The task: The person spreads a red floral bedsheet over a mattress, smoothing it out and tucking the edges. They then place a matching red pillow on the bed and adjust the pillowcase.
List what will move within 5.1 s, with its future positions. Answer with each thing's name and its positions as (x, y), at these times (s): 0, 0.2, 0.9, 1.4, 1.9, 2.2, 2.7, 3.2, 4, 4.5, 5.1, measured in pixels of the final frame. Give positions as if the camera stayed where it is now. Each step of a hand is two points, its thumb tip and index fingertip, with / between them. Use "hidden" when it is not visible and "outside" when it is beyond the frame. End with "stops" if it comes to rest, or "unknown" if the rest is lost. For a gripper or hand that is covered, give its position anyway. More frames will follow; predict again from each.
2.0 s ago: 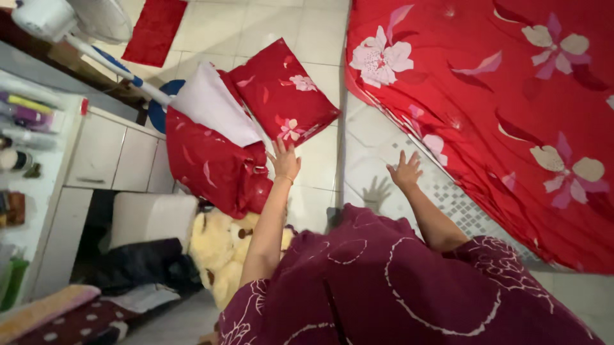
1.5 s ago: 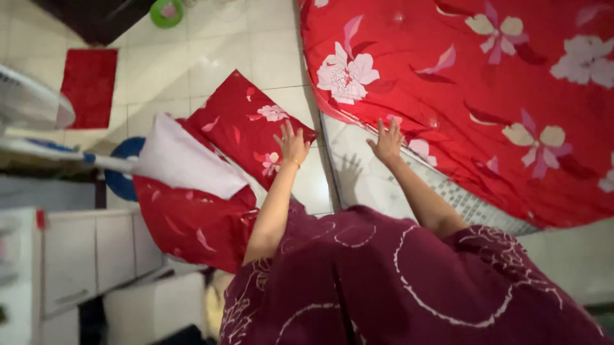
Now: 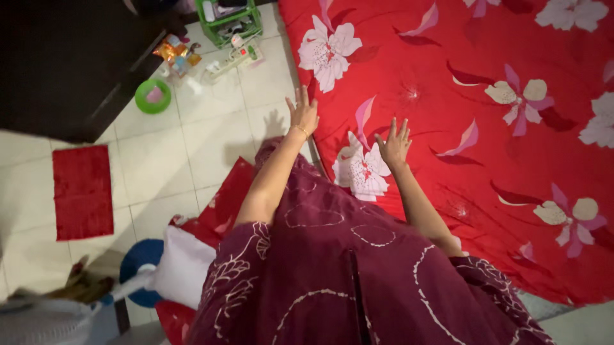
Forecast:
red floral bedsheet: (470, 125) (470, 125) (470, 125) (470, 125) (350, 58) (341, 57) (360, 63) (353, 69) (354, 73) (354, 77) (362, 57)
left hand: (318, 117)/(314, 100) (314, 81)/(314, 64) (284, 26)/(284, 8) (293, 28)/(285, 16) (299, 30)/(289, 28) (308, 24)/(299, 22) (323, 2)/outside (313, 1)/(313, 8) (311, 13)/(310, 9) (316, 23)/(318, 18) (329, 9)/outside
right hand: (373, 133)/(396, 113) (366, 115)/(391, 98) (303, 60)/(327, 41) (292, 55)/(305, 39) (304, 68)/(312, 52) (316, 64)/(318, 49) (327, 35)/(329, 23) (311, 36)/(318, 21) (313, 47)/(315, 48) (314, 52)/(318, 42) (327, 46)/(327, 30)

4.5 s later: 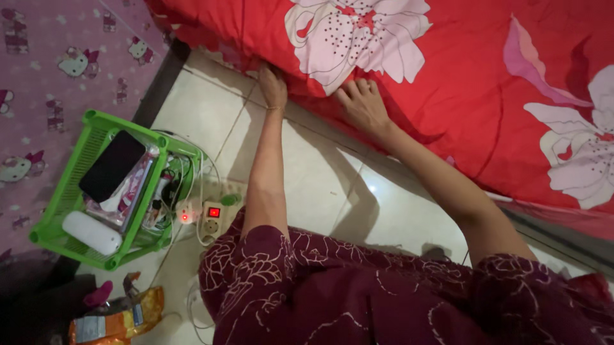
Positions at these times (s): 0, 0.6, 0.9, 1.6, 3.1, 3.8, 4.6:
red floral bedsheet: (460, 77) (440, 31) (452, 60) (437, 85) (452, 78) (446, 72) (449, 102)
left hand: (277, 63)/(269, 53) (279, 22)/(253, 16) (233, 46)/(217, 42) (269, 82)/(273, 81) (406, 89)/(399, 74) (455, 127)/(448, 108) (495, 190)/(483, 185)
right hand: (340, 107)/(338, 85) (343, 77)/(325, 52) (330, 92)/(319, 64) (329, 134)/(325, 120) (418, 113)/(434, 102) (458, 93)/(464, 90) (515, 178)/(507, 173)

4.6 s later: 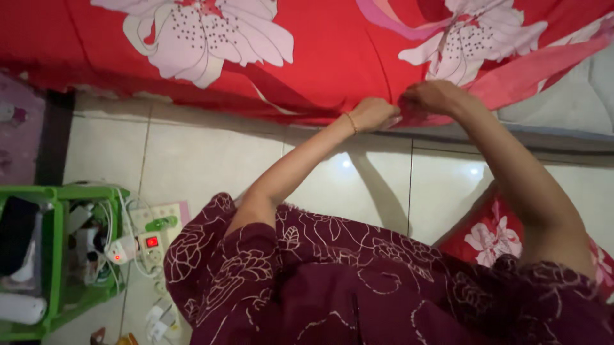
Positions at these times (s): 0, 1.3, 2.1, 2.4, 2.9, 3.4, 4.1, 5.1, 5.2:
red floral bedsheet: (326, 53) (307, 63) (321, 54) (318, 65) (317, 61) (312, 45) (319, 54) (310, 58) (306, 58)
left hand: (399, 119)/(390, 119) (368, 90)/(368, 67) (436, 149)/(438, 147) (429, 156)/(438, 153) (432, 151)/(441, 147) (402, 74)/(389, 73) (407, 134)/(414, 126) (387, 46)/(372, 14) (372, 58)/(350, 26)
right hand: (410, 102)/(404, 100) (373, 87)/(378, 74) (486, 145)/(488, 138) (478, 148)/(487, 139) (495, 126)/(504, 126) (512, 86)/(515, 91) (509, 127)/(510, 129) (410, 82)/(429, 51) (415, 84)/(438, 57)

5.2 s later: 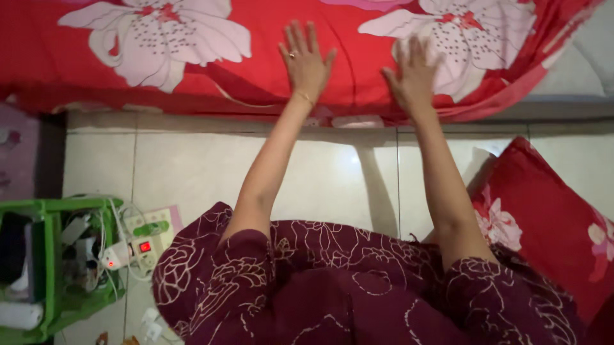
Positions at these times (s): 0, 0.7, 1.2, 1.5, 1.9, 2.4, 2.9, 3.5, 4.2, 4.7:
red floral bedsheet: (278, 58) (287, 57) (280, 18) outside outside outside stops
left hand: (334, 48)/(307, 20) (250, 89)/(230, 71) (313, 53)/(296, 25) (324, 59)/(306, 26) (328, 58)/(309, 23) outside outside outside outside outside
right hand: (381, 70)/(401, 38) (301, 106)/(305, 72) (360, 43)/(374, 12) (370, 45)/(388, 15) (367, 50)/(386, 11) outside unknown

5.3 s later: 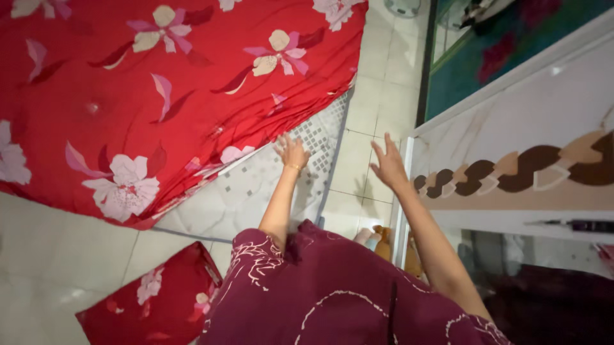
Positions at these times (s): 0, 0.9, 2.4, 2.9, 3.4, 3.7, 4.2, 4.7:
red floral bedsheet: (163, 91) (163, 91) (163, 91) (163, 91) (302, 19) (307, 26) (301, 35) (309, 38)
left hand: (314, 153)/(297, 136) (360, 66)/(340, 59) outside outside (361, 4)/outside (358, 3)/(358, 2) (353, 3)/(354, 4) (364, 1)/outside
right hand: (371, 166)/(372, 142) (417, 49)/(414, 25) outside outside outside outside outside outside

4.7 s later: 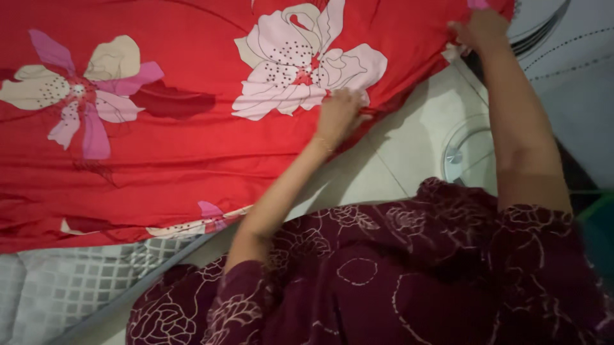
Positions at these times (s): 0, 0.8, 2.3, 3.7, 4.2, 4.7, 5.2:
red floral bedsheet: (201, 110) (213, 127) (247, 88) (229, 89) (261, 69) (244, 92) (227, 106)
left hand: (367, 119)/(353, 101) (334, 149)/(330, 149) (366, 136)/(367, 129) (392, 95)/(387, 62) stops
right hand: (450, 27)/(468, 40) (389, 116)/(394, 100) (457, 54)/(444, 45) outside outside (465, 21)/(454, 19) outside

